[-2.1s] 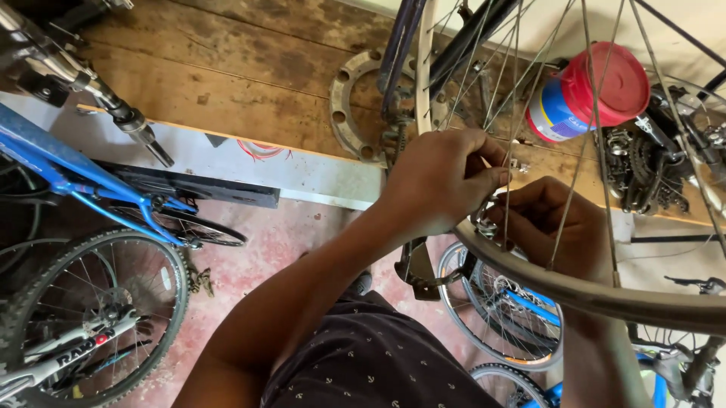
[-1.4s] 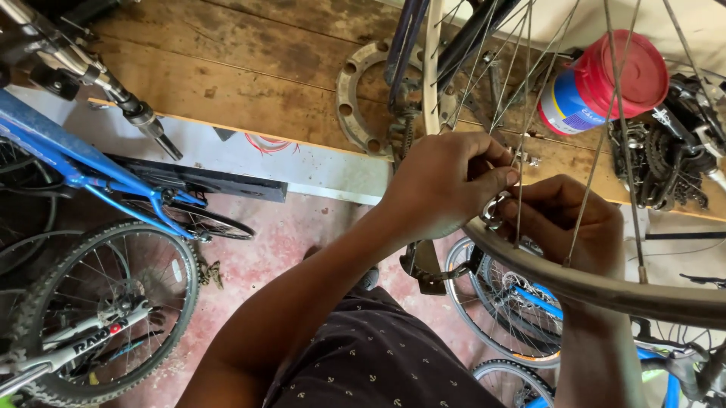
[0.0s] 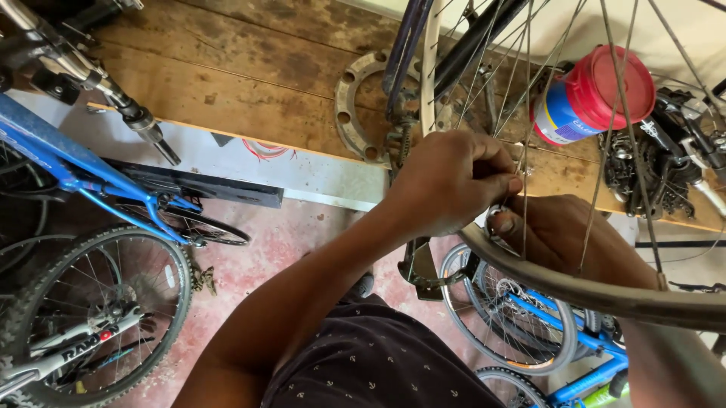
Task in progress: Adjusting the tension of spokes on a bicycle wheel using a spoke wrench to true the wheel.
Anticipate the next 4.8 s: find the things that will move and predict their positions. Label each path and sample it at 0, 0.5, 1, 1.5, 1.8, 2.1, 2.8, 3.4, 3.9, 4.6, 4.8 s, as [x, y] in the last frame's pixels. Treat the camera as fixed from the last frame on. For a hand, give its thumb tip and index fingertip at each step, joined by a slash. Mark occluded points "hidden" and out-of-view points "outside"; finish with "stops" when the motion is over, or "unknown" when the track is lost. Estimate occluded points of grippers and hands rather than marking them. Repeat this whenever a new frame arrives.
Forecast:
round metal spoke wrench: [496, 219] [499, 222] [515, 233] [518, 232] [505, 236] [500, 232] [523, 213] [505, 212] [495, 220] [481, 200] [479, 201]
silver tireless spoked bicycle wheel: [565, 145] [569, 139] [577, 141] [579, 137] [576, 139] [576, 139] [570, 140] [570, 142] [574, 144] [567, 139] [566, 138]
left hand: [520, 184]/[514, 186] [520, 184]/[498, 193] [529, 208]/[517, 210] [532, 231]/[524, 212] [521, 226]/[513, 211] [531, 222]/[501, 210] [512, 172]/[482, 159] [517, 184]/[506, 173] [533, 189]/[519, 186] [530, 201]/[492, 202] [529, 198]/[492, 190]
right hand: [498, 219]/[529, 248] [509, 227]/[496, 240] [505, 226]/[493, 220] [523, 226]/[533, 222] [526, 246]/[525, 229] [525, 244]/[522, 218] [525, 216]/[530, 207] [503, 206]/[509, 203] [496, 212]/[494, 200] [508, 219]/[486, 197] [497, 215]/[498, 209]

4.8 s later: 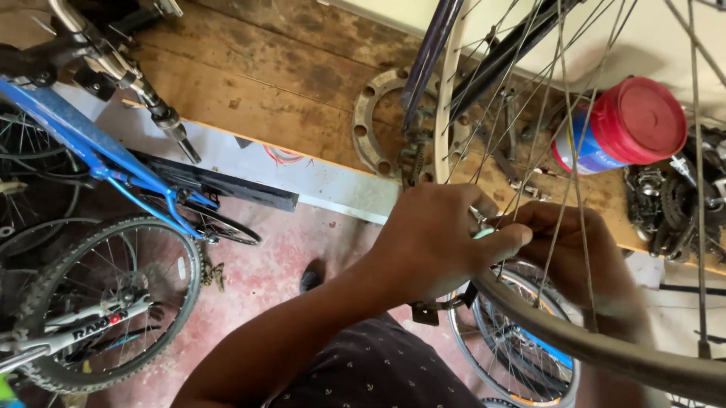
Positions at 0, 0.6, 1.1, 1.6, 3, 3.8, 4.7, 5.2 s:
round metal spoke wrench: [482, 229] [482, 228] [482, 227] hidden hidden hidden [504, 219] [515, 242]
left hand: [528, 233]/[494, 220] [532, 245]/[494, 216] [526, 236]/[514, 198] [534, 236]/[518, 199] [537, 237]/[502, 232] [529, 238]/[493, 200] [493, 190]/[481, 179] [489, 207]/[492, 198]
right hand: [499, 245]/[500, 239] [486, 250]/[483, 236] [494, 244]/[499, 242] [506, 238]/[521, 240] [503, 242]/[526, 218] [481, 249]/[483, 227] [512, 225]/[515, 227] [513, 238]/[519, 225]

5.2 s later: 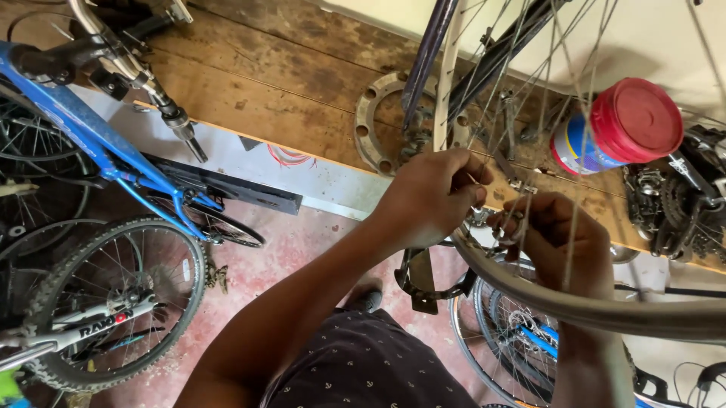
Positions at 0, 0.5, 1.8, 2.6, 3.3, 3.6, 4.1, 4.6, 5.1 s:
round metal spoke wrench: [509, 227] [519, 227] [579, 274] [588, 273] [570, 274] [548, 250] [525, 237] [503, 225] [484, 214]
silver tireless spoked bicycle wheel: [569, 159] [581, 158] [524, 170] [548, 180] [555, 183] [571, 157] [551, 145] [597, 143] [600, 140]
left hand: [483, 191]/[487, 184] [491, 198]/[487, 193] [494, 226]/[499, 216] [496, 227]/[485, 211] [491, 222]/[496, 219] [496, 225]/[489, 215] [504, 206]/[499, 210] [492, 191]/[486, 186] [486, 191]/[486, 186]
right hand: [508, 222]/[513, 210] [519, 222]/[524, 208] [576, 276]/[585, 263] [581, 273]/[589, 261] [567, 277]/[574, 262] [549, 249]/[559, 233] [509, 231]/[507, 219] [498, 217]/[500, 207] [480, 205]/[492, 194]

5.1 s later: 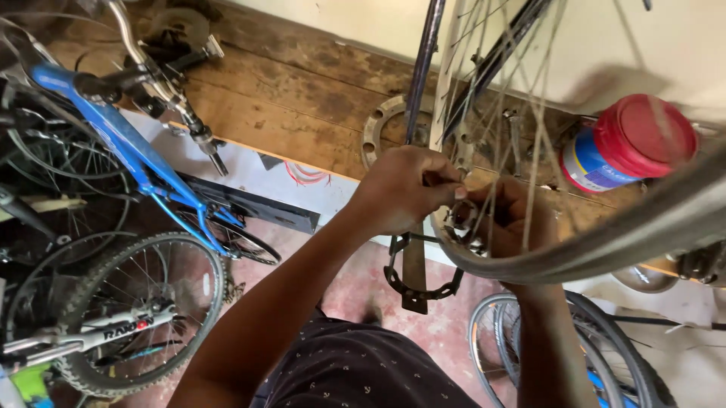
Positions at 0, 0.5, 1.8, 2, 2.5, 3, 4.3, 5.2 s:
round metal spoke wrench: [463, 214] [467, 219] [453, 219] [453, 215] [459, 230] [452, 228] [454, 231] hidden
silver tireless spoked bicycle wheel: [556, 136] [517, 157] [504, 162] [505, 163] [509, 156] [512, 152] [505, 145] [507, 149]
left hand: [456, 187]/[458, 184] [461, 191]/[457, 190] [460, 186]/[458, 185] [460, 185]/[456, 184] [458, 185]/[437, 205] [458, 184]/[450, 200] [463, 191]/[462, 204] [473, 194]/[462, 195]
right hand: [458, 205]/[471, 196] [466, 217]/[475, 206] [459, 224]/[465, 208] [446, 226]/[463, 209] [466, 227]/[476, 213] [459, 223]/[472, 204] [459, 225]/[464, 211] [468, 223]/[473, 209]

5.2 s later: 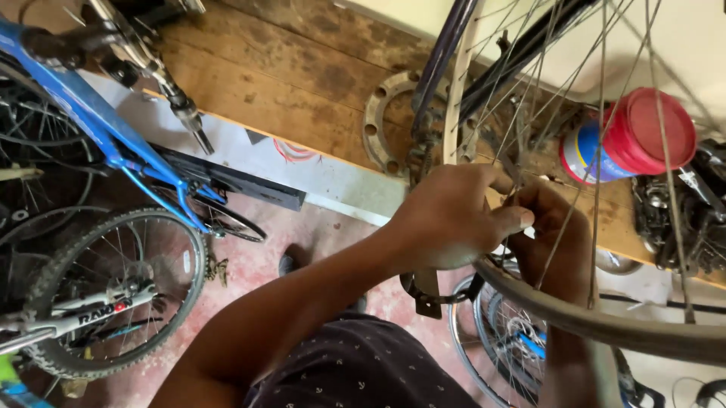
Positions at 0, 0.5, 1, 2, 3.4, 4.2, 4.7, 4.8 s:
round metal spoke wrench: hidden hidden hidden [488, 229] [546, 235] hidden hidden hidden
silver tireless spoked bicycle wheel: [575, 168] [572, 168] [576, 167] [620, 171] [581, 185] [563, 161] [607, 186] [626, 204]
left hand: [534, 216]/[511, 210] [529, 214]/[502, 189] [527, 207]/[503, 199] [517, 193]/[492, 167] [566, 239]/[548, 194] [520, 198]/[520, 192] [549, 218]/[537, 205] [567, 229]/[556, 220]
right hand: [500, 230]/[511, 219] [488, 236]/[492, 216] [492, 238]/[486, 220] [483, 262]/[495, 208] [537, 225]/[547, 218] [501, 218]/[510, 218] [528, 227]/[540, 223] [533, 229]/[546, 223]

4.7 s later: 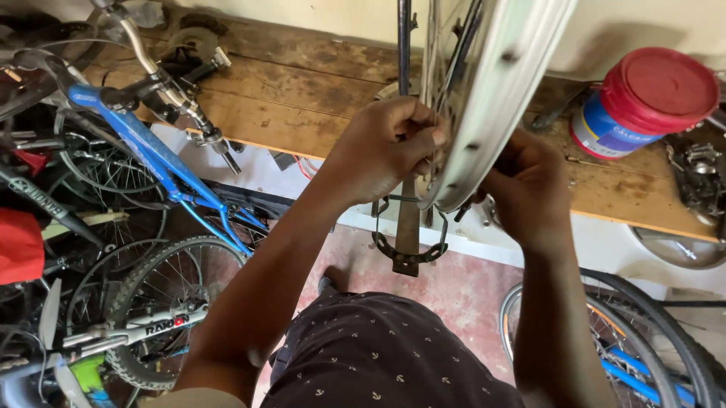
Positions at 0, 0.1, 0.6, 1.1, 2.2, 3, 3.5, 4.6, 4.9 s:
round metal spoke wrench: hidden hidden hidden [479, 199] [487, 193] [457, 180] [439, 172] [424, 174] [434, 179]
silver tireless spoked bicycle wheel: [485, 96] [487, 100] [477, 123] [488, 116] [494, 108] [475, 113] [529, 88] [477, 96] [476, 96]
left hand: [439, 133]/[442, 131] [440, 130]/[445, 132] [460, 79]/[443, 101] [438, 142]/[430, 147] [427, 111]/[424, 121] [432, 131]/[430, 136] [440, 123]/[435, 128] [434, 127]/[428, 136] [433, 129]/[417, 147]
right hand: [460, 165]/[471, 160] [467, 167]/[478, 159] [475, 184]/[481, 173] [473, 189]/[486, 186] [484, 190]/[491, 182] [460, 159]/[471, 151] [431, 157]/[443, 148] [427, 177]/[423, 163] [436, 188]/[431, 174]

